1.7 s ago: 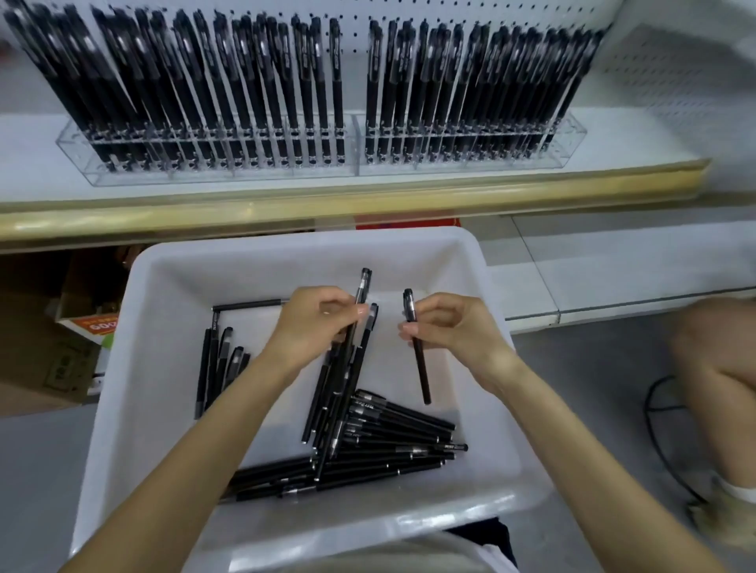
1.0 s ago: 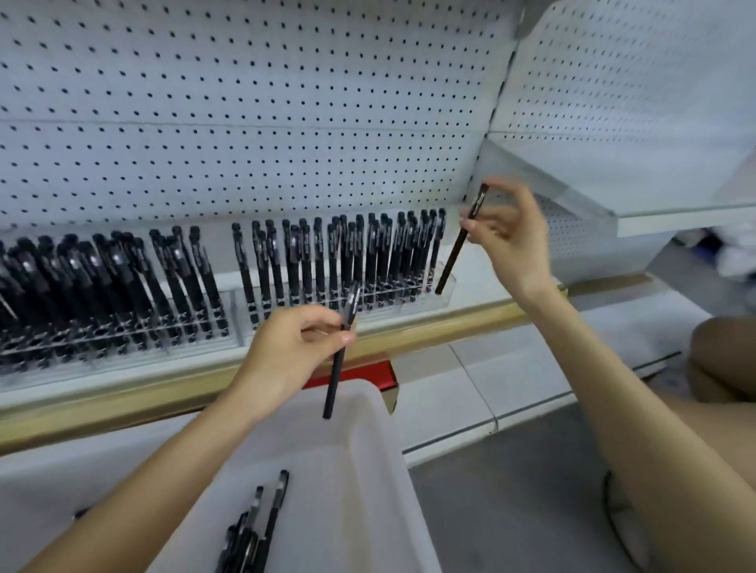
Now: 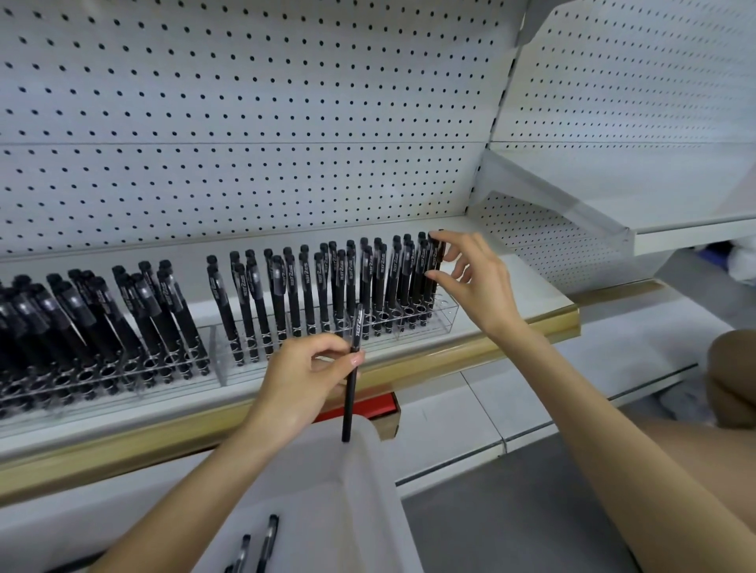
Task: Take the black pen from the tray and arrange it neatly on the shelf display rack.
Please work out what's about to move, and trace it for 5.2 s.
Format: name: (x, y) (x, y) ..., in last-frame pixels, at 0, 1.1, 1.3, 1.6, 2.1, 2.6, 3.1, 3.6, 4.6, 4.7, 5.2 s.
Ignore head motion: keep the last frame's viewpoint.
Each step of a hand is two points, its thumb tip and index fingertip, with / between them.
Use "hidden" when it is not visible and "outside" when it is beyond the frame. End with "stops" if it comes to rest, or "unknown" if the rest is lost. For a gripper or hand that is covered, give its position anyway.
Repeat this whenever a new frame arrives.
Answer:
black capped pen: (352, 373) (398, 351) (472, 265) (473, 253) (445, 281) (440, 282) (440, 282) hidden hidden hidden hidden
left hand: (361, 354)/(363, 356) (402, 346)/(404, 346) (377, 350)/(360, 320) (361, 374)/(334, 339) (360, 375)/(331, 343) (365, 371)/(340, 334) (319, 452)/(304, 392) outside outside outside outside
right hand: (429, 270)/(431, 232) (409, 326)/(417, 297) (486, 245)/(515, 214) (481, 232)/(510, 211) (449, 260)/(458, 240) (446, 264)/(449, 228) (411, 355)/(411, 308) outside outside outside outside/(75, 532)

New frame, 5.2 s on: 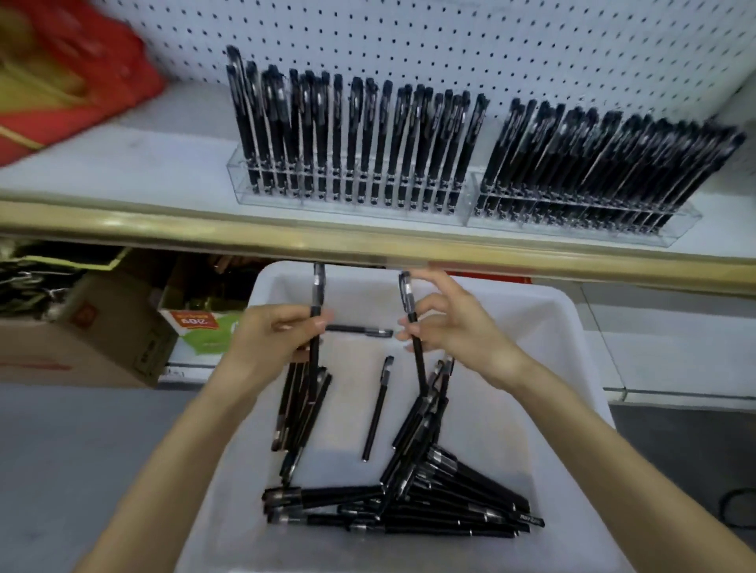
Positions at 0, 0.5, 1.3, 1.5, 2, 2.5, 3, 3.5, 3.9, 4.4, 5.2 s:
black capped pen: (415, 332) (285, 158) (230, 81) (233, 80) (225, 77) (232, 120) (235, 122) (237, 131) (239, 134) stops
black capped pen: (315, 331) (199, 215) (217, 192) (220, 188) (219, 185) (218, 184) (215, 181) (210, 182) (205, 183) (208, 187) (247, 188)
left hand: (323, 316)/(333, 313) (207, 197)/(211, 205) (225, 178)/(227, 197) (228, 173)/(228, 192) (227, 171)/(228, 190) (225, 168)/(227, 190) (224, 165)/(226, 183) (216, 165)/(217, 186) (210, 166)/(208, 184) (213, 170)/(214, 187) (247, 173)/(265, 171)
right hand: (406, 324)/(400, 274) (278, 121)/(272, 61) (231, 56)/outside (238, 58)/(220, 2) (222, 46)/outside (226, 98)/(218, 62) (216, 71)/(216, 59) (220, 81)/(223, 71) (224, 87)/(226, 78) (216, 89)/(226, 77) (226, 134)/(214, 96)

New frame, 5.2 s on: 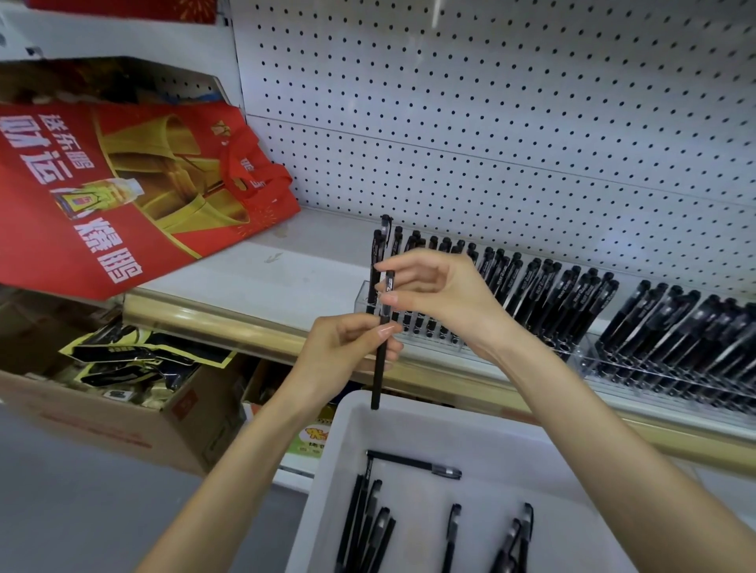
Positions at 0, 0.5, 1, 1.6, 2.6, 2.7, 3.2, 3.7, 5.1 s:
black capped pen: (383, 339) (406, 260) (401, 258) (388, 279) (388, 284) (388, 284) (388, 284) hidden hidden
black capped pen: hidden hidden hidden hidden hidden hidden outside outside (469, 290)
black capped pen: (451, 540) (451, 540) (451, 540) (451, 540) (451, 540) (451, 540) (451, 540) outside (369, 362)
left hand: (387, 327)/(402, 327) (356, 322)/(352, 286) (365, 329)/(361, 287) (364, 326)/(361, 286) (396, 373)/(393, 326) (421, 409)/(418, 356) outside/(464, 550) outside (358, 361)/(364, 352)
right hand: (382, 300)/(378, 267) (415, 231)/(438, 221) (404, 224)/(422, 213) (391, 249)/(389, 246) (444, 314)/(445, 287) (475, 371)/(475, 345) outside outside (466, 268)/(499, 227)

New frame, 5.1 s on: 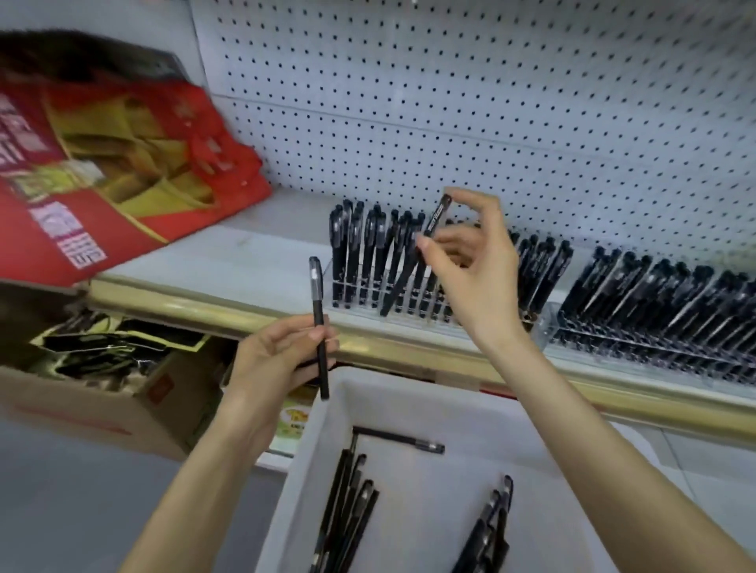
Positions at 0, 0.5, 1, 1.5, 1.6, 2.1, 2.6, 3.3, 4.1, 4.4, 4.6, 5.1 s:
black capped pen: (416, 255) (370, 232) (358, 257) (359, 258) (359, 258) (359, 258) (359, 258) (359, 258) (359, 258) (359, 258) (359, 258) hidden
black capped pen: (320, 328) (315, 323) (314, 329) (314, 331) (314, 332) (360, 344) (372, 324) (385, 237) (373, 261) (374, 262) (375, 263) (380, 274)
left hand: (319, 333)/(325, 324) (311, 321)/(317, 312) (310, 329)/(317, 321) (308, 330)/(315, 322) (308, 333)/(316, 322) (355, 346)/(369, 333) (363, 360)/(367, 350) (336, 310)/(322, 268) (332, 310)/(321, 266) (332, 311)/(322, 267) (329, 310)/(320, 266) (385, 419)/(378, 355)
right hand: (418, 236)/(446, 193) (375, 222)/(391, 182) (364, 248)/(367, 209) (366, 253)/(371, 211) (366, 254)/(371, 210) (361, 292)/(350, 266) (370, 288)/(382, 247) (388, 208)/(401, 190) (370, 239)/(378, 223) (373, 241)/(380, 220) (374, 241)/(380, 216) (462, 401)/(466, 380)

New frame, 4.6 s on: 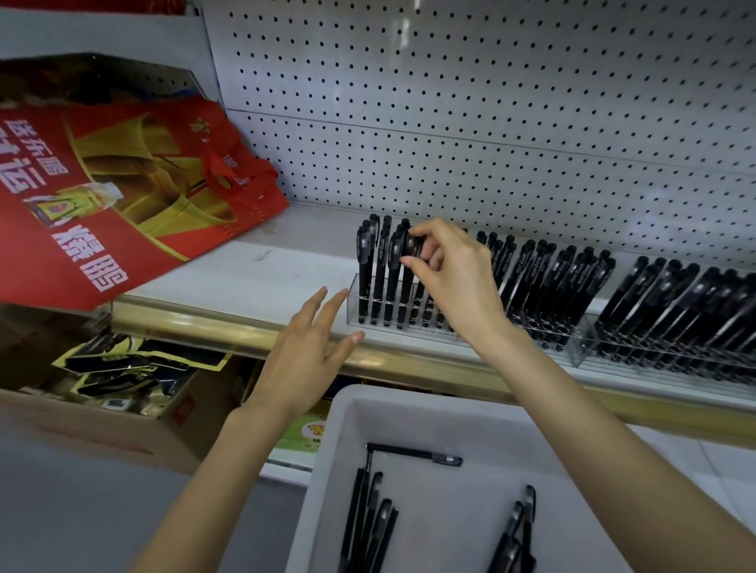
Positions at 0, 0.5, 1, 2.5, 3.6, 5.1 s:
black capped pen: (406, 281) (416, 295) hidden hidden hidden hidden
black capped pen: hidden hidden outside (550, 469) (446, 258) hidden
black capped pen: hidden hidden outside (434, 400) (367, 324) (436, 347)
left hand: (360, 330)/(346, 284) (428, 449)/(414, 379) outside (443, 449)/(446, 431) (378, 365)/(383, 351) (436, 389)/(441, 375)
right hand: (404, 258)/(410, 232) (505, 425)/(508, 403) outside (524, 435)/(499, 453) (447, 239)/(462, 195) (435, 303)/(433, 270)

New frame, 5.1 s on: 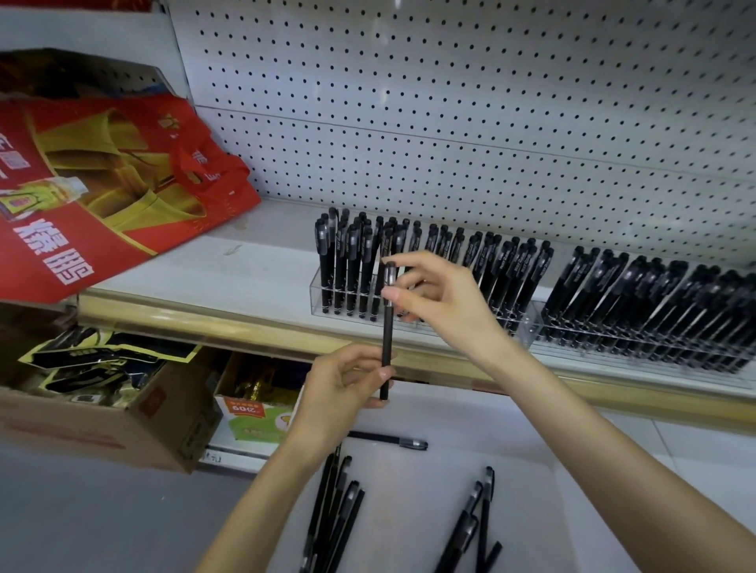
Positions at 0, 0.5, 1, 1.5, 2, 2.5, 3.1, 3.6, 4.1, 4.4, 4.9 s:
black capped pen: (387, 331) (402, 316) (418, 249) (391, 275) (390, 275) hidden hidden hidden hidden hidden hidden
black capped pen: (459, 527) (459, 527) (459, 527) (459, 527) (459, 527) (459, 527) (459, 527) (459, 527) (459, 527) (471, 536) (456, 508)
left hand: (388, 370)/(394, 357) (399, 351)/(399, 343) (376, 327)/(352, 308) (375, 326)/(349, 298) (371, 329)/(349, 294) (405, 413)/(382, 364) (472, 570)/(439, 556) outside/(448, 547) (497, 562)/outside (490, 558)/(463, 567) (481, 535)/(467, 537)
right hand: (384, 289)/(382, 258) (401, 284)/(407, 246) (422, 229)/(434, 191) (390, 257)/(392, 225) (390, 256)/(398, 217) (463, 366)/(470, 325) outside outside outside outside outside

